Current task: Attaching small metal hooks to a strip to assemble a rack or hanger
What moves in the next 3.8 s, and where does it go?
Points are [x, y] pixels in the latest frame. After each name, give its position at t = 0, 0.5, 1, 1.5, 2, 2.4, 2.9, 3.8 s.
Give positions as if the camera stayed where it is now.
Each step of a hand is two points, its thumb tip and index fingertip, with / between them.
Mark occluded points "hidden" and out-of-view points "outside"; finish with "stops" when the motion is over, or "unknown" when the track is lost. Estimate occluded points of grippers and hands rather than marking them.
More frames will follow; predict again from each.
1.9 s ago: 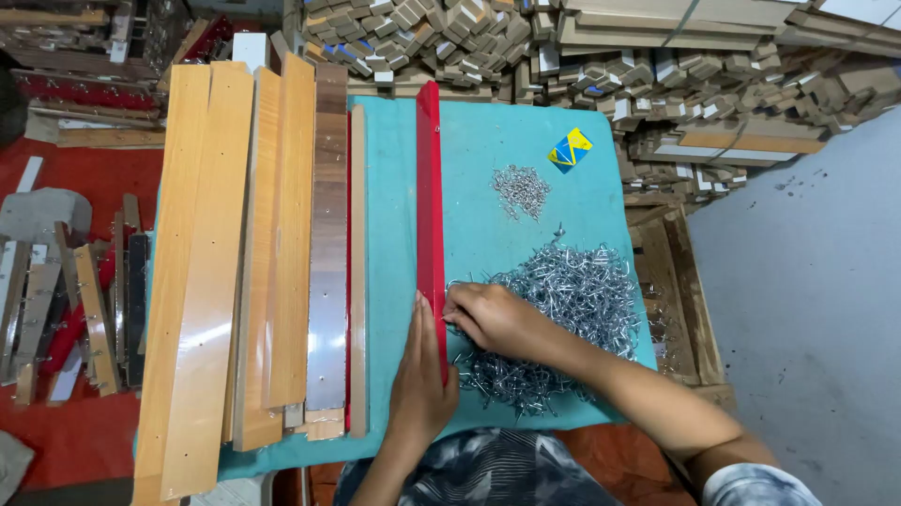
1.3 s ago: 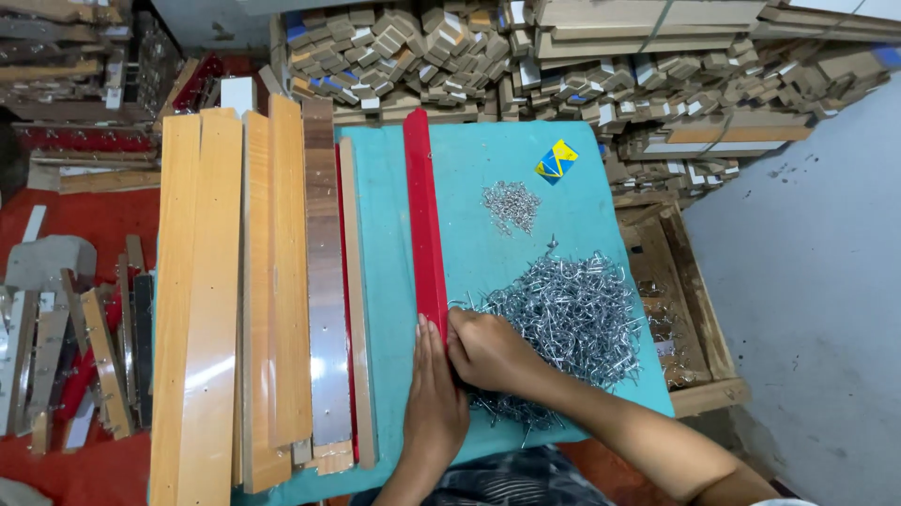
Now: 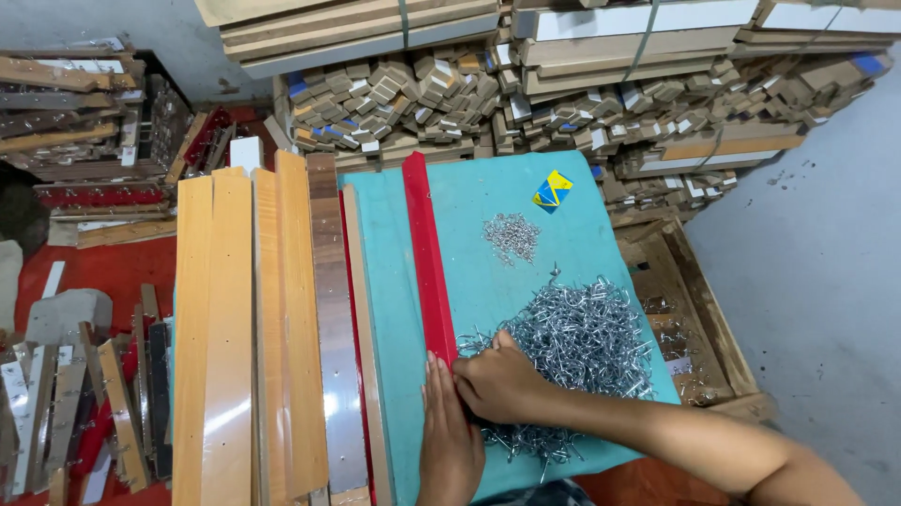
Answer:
long red strip: [431, 292] [429, 291] [432, 290] [430, 282] [426, 269] stops
left hand: [463, 420]/[442, 364] [465, 423]/[442, 364] [469, 415]/[444, 362] [461, 412]/[435, 353] [456, 396]/[432, 337] stops
right hand: [456, 376]/[476, 393] [463, 379]/[469, 376] [466, 377]/[471, 381] [453, 364]/[457, 363] [448, 348]/[456, 344] [448, 348]/[472, 363] [450, 345]/[453, 346] [452, 344]/[451, 343]

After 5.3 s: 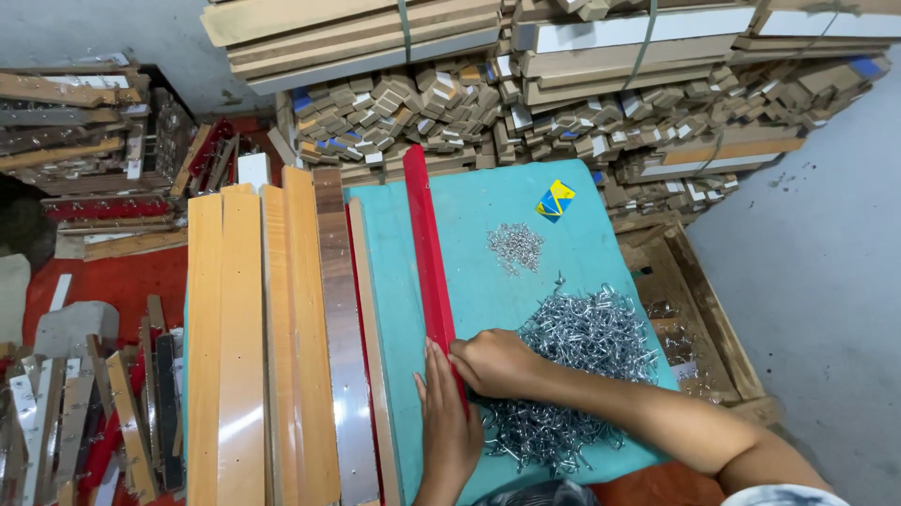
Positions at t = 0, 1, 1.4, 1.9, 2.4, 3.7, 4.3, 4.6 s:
right hand: [452, 360]/[469, 367] [460, 358]/[457, 354] [446, 371]/[474, 377] [452, 364]/[444, 360] [452, 362]/[464, 369] [452, 364]/[455, 363] [441, 368]/[452, 362] [446, 364]/[453, 354]

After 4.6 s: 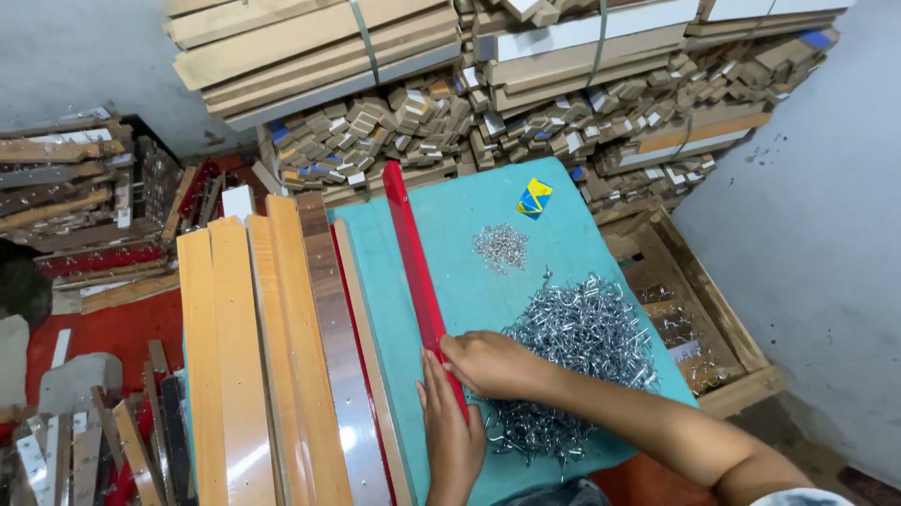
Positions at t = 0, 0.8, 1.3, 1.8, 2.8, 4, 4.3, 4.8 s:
long red strip: [421, 290] [418, 292] [417, 292] [417, 288] [417, 288] [404, 298] stops
small metal hook: hidden hidden hidden hidden hidden [558, 281] [541, 282] [493, 295]
left hand: [465, 409]/[431, 354] [463, 410]/[429, 355] [460, 404]/[426, 357] [457, 408]/[432, 359] [457, 396]/[426, 357] [458, 394]/[407, 361] [474, 402]/[416, 358] [464, 403]/[422, 362]
right hand: [444, 366]/[450, 356] [459, 360]/[452, 355] [454, 371]/[456, 370] [440, 370]/[457, 375] [432, 364]/[455, 383] [560, 289]/[557, 290] [546, 292]/[559, 301] [496, 305]/[498, 300]

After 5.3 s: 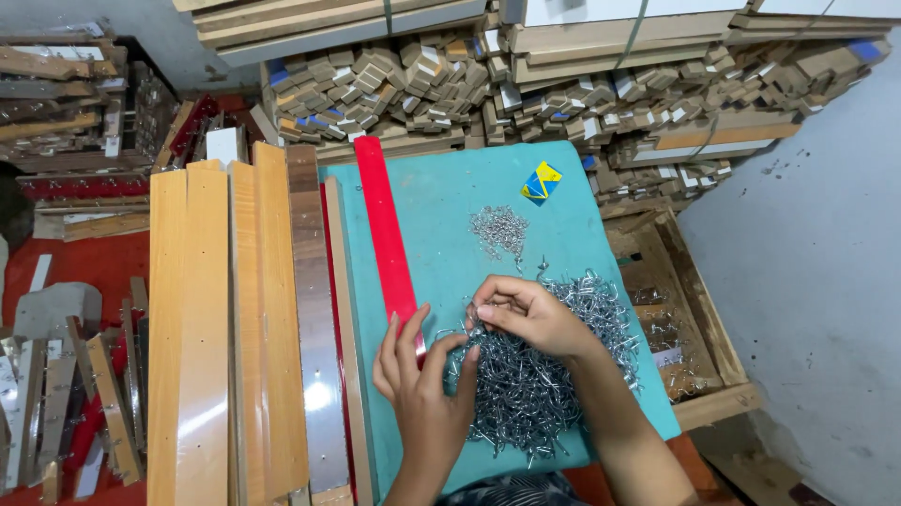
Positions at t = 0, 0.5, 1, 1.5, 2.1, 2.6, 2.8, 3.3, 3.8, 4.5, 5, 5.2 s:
small metal hook: [474, 312] [482, 321] [499, 300] [450, 276] [369, 253] [365, 236] [391, 250] [405, 245] [403, 242] [396, 247] stops
small metal hook: hidden [465, 323] [457, 328] [404, 344] [386, 347] [379, 347] [380, 347] [382, 345] [381, 346] [386, 344] [402, 357] [422, 362]
left hand: [477, 353]/[470, 343] [468, 344]/[475, 353] [455, 345]/[459, 350] [395, 370]/[398, 371] [380, 373]/[377, 369] [375, 372]/[374, 372] [374, 372]/[373, 370] [377, 371]/[376, 369] [375, 370]/[375, 368] [380, 368]/[379, 369] [392, 380]/[395, 381] [417, 384]/[422, 380]
right hand: [480, 312]/[474, 315] [487, 345]/[479, 316] [501, 302]/[505, 305] [443, 292]/[440, 282] [391, 255]/[378, 237] [363, 232]/[369, 238] [386, 253]/[398, 241] [405, 248]/[404, 249] [402, 248]/[406, 247] [411, 253]/[391, 256] [398, 282]/[389, 234] [429, 357]/[394, 338]

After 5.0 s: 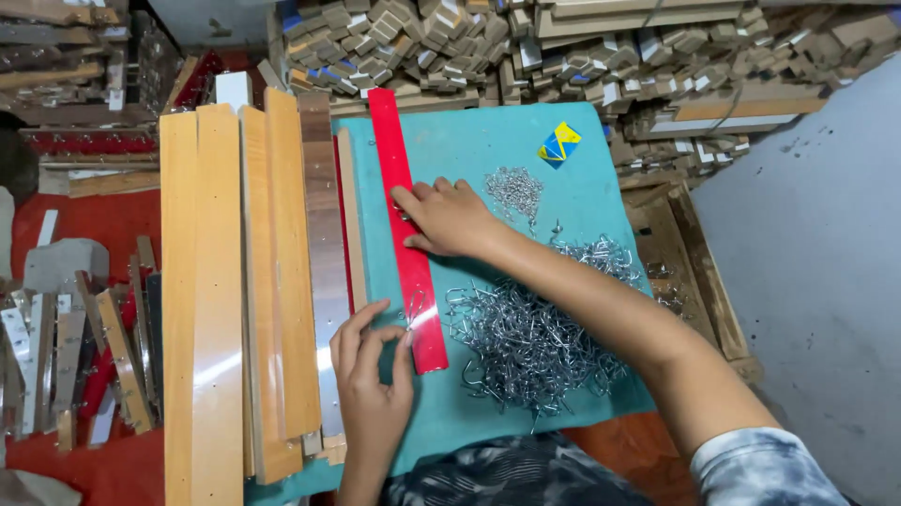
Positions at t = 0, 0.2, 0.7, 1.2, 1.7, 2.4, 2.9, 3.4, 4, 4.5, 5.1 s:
small metal hook: [414, 313] [433, 320] [433, 282] [427, 277] [422, 277] [423, 283] stops
small metal hook: hidden hidden hidden hidden hidden hidden hidden hidden [458, 283] [449, 347] [452, 336]
left hand: [404, 335]/[406, 337] [428, 340]/[434, 338] [466, 352]/[423, 310] [458, 351]/[423, 310] [456, 350]/[422, 308] [452, 350]/[423, 315] [462, 358]/[413, 315] [465, 360]/[414, 316] [465, 363]/[416, 318] [443, 367]/[441, 353] [447, 358]/[413, 321]
right hand: [408, 245]/[401, 195] [441, 314]/[407, 294] [429, 286]/[433, 282] [429, 285]/[429, 283] [423, 283]/[431, 281] [421, 285]/[425, 283] [430, 284]/[413, 286] [413, 292]/[437, 289] [453, 274]/[461, 275] [459, 323]/[449, 326] [452, 344]/[447, 335]

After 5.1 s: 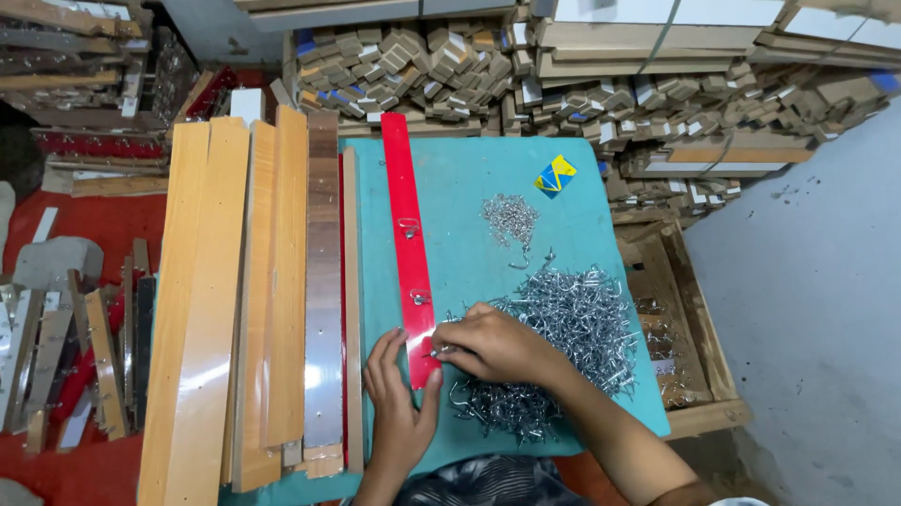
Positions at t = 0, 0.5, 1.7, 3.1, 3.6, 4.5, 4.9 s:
long red strip: [411, 246] [412, 246] [407, 261] [410, 288] [408, 285] [413, 289] [412, 294]
small metal hook: [408, 228] [408, 228] [401, 241] [410, 276] stops
small metal hook: [441, 350] [443, 362] [415, 383] hidden hidden hidden hidden
small metal hook: hidden hidden hidden [420, 202] [417, 201] [399, 209] [406, 213]
left hand: [434, 373]/[404, 333] [451, 379]/[403, 331] [441, 388]/[385, 327] [474, 361]/[430, 306] [474, 361]/[429, 304] [472, 366]/[437, 310] [470, 377]/[436, 321]
right hand: [440, 358]/[436, 349] [442, 365]/[452, 367] [439, 358]/[428, 330] [410, 208]/[415, 209] [410, 206]/[414, 209] [412, 215]/[408, 218] [506, 283]/[506, 271]

